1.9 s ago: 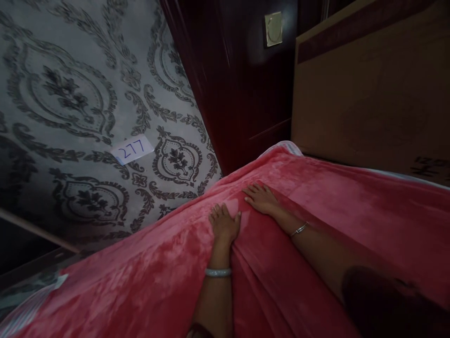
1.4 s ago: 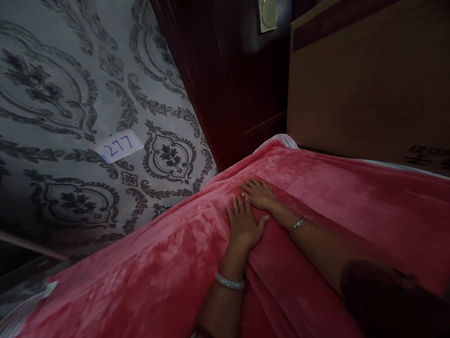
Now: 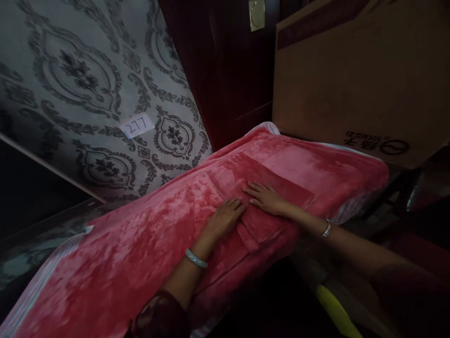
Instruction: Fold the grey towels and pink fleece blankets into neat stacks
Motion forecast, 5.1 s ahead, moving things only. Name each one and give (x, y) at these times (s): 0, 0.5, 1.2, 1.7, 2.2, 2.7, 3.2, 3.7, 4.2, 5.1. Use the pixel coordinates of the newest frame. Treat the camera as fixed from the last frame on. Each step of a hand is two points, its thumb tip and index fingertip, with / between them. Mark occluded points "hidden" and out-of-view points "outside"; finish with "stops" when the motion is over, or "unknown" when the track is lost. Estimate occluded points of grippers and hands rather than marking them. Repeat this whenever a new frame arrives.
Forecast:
left hand: (236, 213)/(246, 207) (230, 218)/(239, 212) (251, 210)/(246, 194) (252, 212)/(241, 194) (238, 218)/(241, 207) (236, 217)/(239, 212) (230, 214)/(233, 214) (237, 185)/(230, 173) (240, 188)/(227, 179) (217, 178)/(208, 174)
right hand: (248, 200)/(242, 189) (246, 212)/(241, 199) (262, 198)/(253, 193) (267, 195)/(264, 182) (259, 230)/(252, 211) (246, 188)/(243, 175) (233, 207)/(229, 194) (241, 169)/(236, 162) (239, 178)/(237, 170) (239, 177)/(237, 170)

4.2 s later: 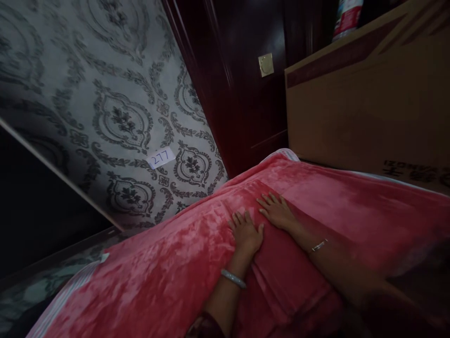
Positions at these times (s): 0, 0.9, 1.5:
left hand: (262, 221)/(245, 209) (235, 207)/(225, 202) (272, 252)/(257, 229)

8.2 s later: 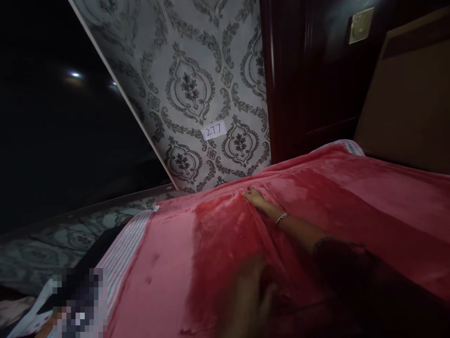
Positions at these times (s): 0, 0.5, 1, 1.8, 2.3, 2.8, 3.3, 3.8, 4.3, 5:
pink fleece blanket: (267, 242) (267, 233) (272, 239) (284, 239) (286, 242) (283, 239) (274, 239) (270, 238) stops
left hand: (262, 280)/(265, 258) (221, 206)/(216, 201) (222, 206)/(216, 201) (223, 208)/(217, 201) (281, 293)/(280, 286) (291, 301)/(298, 295) (212, 220)/(210, 209) (213, 208)/(209, 207) stops
right hand: (243, 194)/(245, 189) (243, 194)/(242, 195) (244, 192)/(245, 191) (257, 220)/(261, 205) unknown

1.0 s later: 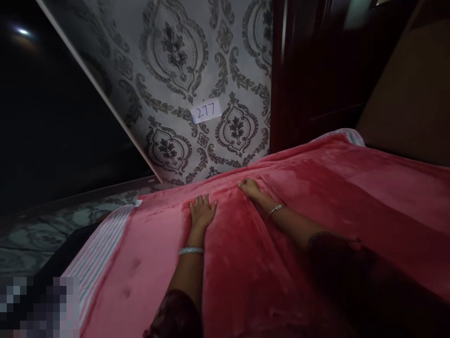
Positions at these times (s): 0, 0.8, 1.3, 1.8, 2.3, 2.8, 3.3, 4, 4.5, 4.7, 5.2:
pink fleece blanket: (269, 235) (284, 237) (292, 247) (286, 241) (273, 238) (266, 234) (267, 233) (267, 233) (270, 233) (275, 233) (285, 231)
left hand: (214, 201)/(207, 195) (215, 203)/(209, 195) (286, 308)/(284, 299) (300, 319)/(307, 311) (203, 219)/(200, 205) (203, 203)/(199, 201) (208, 205)/(200, 199) (206, 204)/(197, 199) (189, 218)/(181, 211) (209, 233)/(202, 217) (216, 253)/(209, 231)
right hand: (239, 185)/(239, 183) (255, 217)/(258, 199) unknown

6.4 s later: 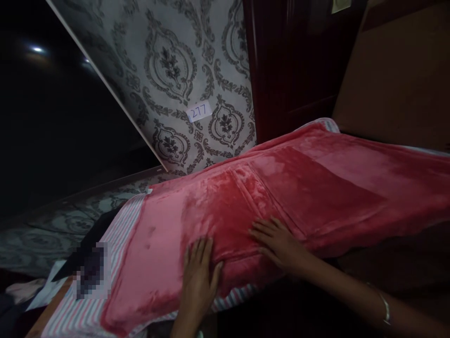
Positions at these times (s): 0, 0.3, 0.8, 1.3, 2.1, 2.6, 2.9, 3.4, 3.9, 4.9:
left hand: (216, 261)/(213, 239) (232, 264)/(238, 242) (223, 245)/(231, 229) (253, 238)/(254, 219) (256, 249)/(264, 232) (229, 192)/(235, 186) (225, 175)/(224, 171) (226, 166)/(227, 168) (233, 166)/(232, 163) (250, 164)/(248, 160)
right hand: (258, 247)/(244, 232) (259, 262)/(241, 240) (289, 223)/(273, 207) (295, 215)/(287, 202) (305, 221)/(293, 212) (263, 201)/(264, 208) (255, 219)/(258, 219) (259, 219)/(249, 206) (261, 224)/(250, 211) (290, 228)/(281, 207)

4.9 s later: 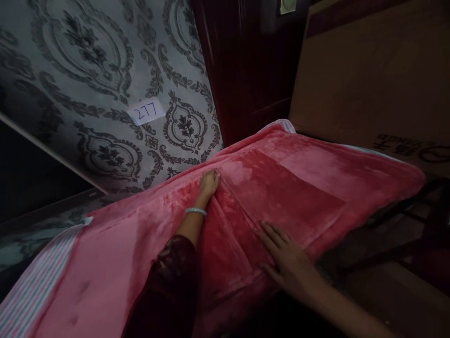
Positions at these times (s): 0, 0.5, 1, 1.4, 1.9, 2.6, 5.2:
pink fleece blanket: (238, 223) (237, 220) (234, 217) (233, 216) (229, 215) (228, 210) (201, 249)
left hand: (218, 174)/(216, 168) (223, 171)/(219, 167) (217, 172)/(219, 168) (243, 175)/(236, 165) (243, 178)/(235, 168) (249, 178)/(238, 168) (157, 248)/(163, 236)
right hand: (265, 254)/(253, 229) (271, 249)/(254, 236) (271, 245)/(253, 237) (261, 235)/(247, 212) (267, 199)/(256, 190) (251, 158)/(248, 148) (218, 203)/(215, 197)

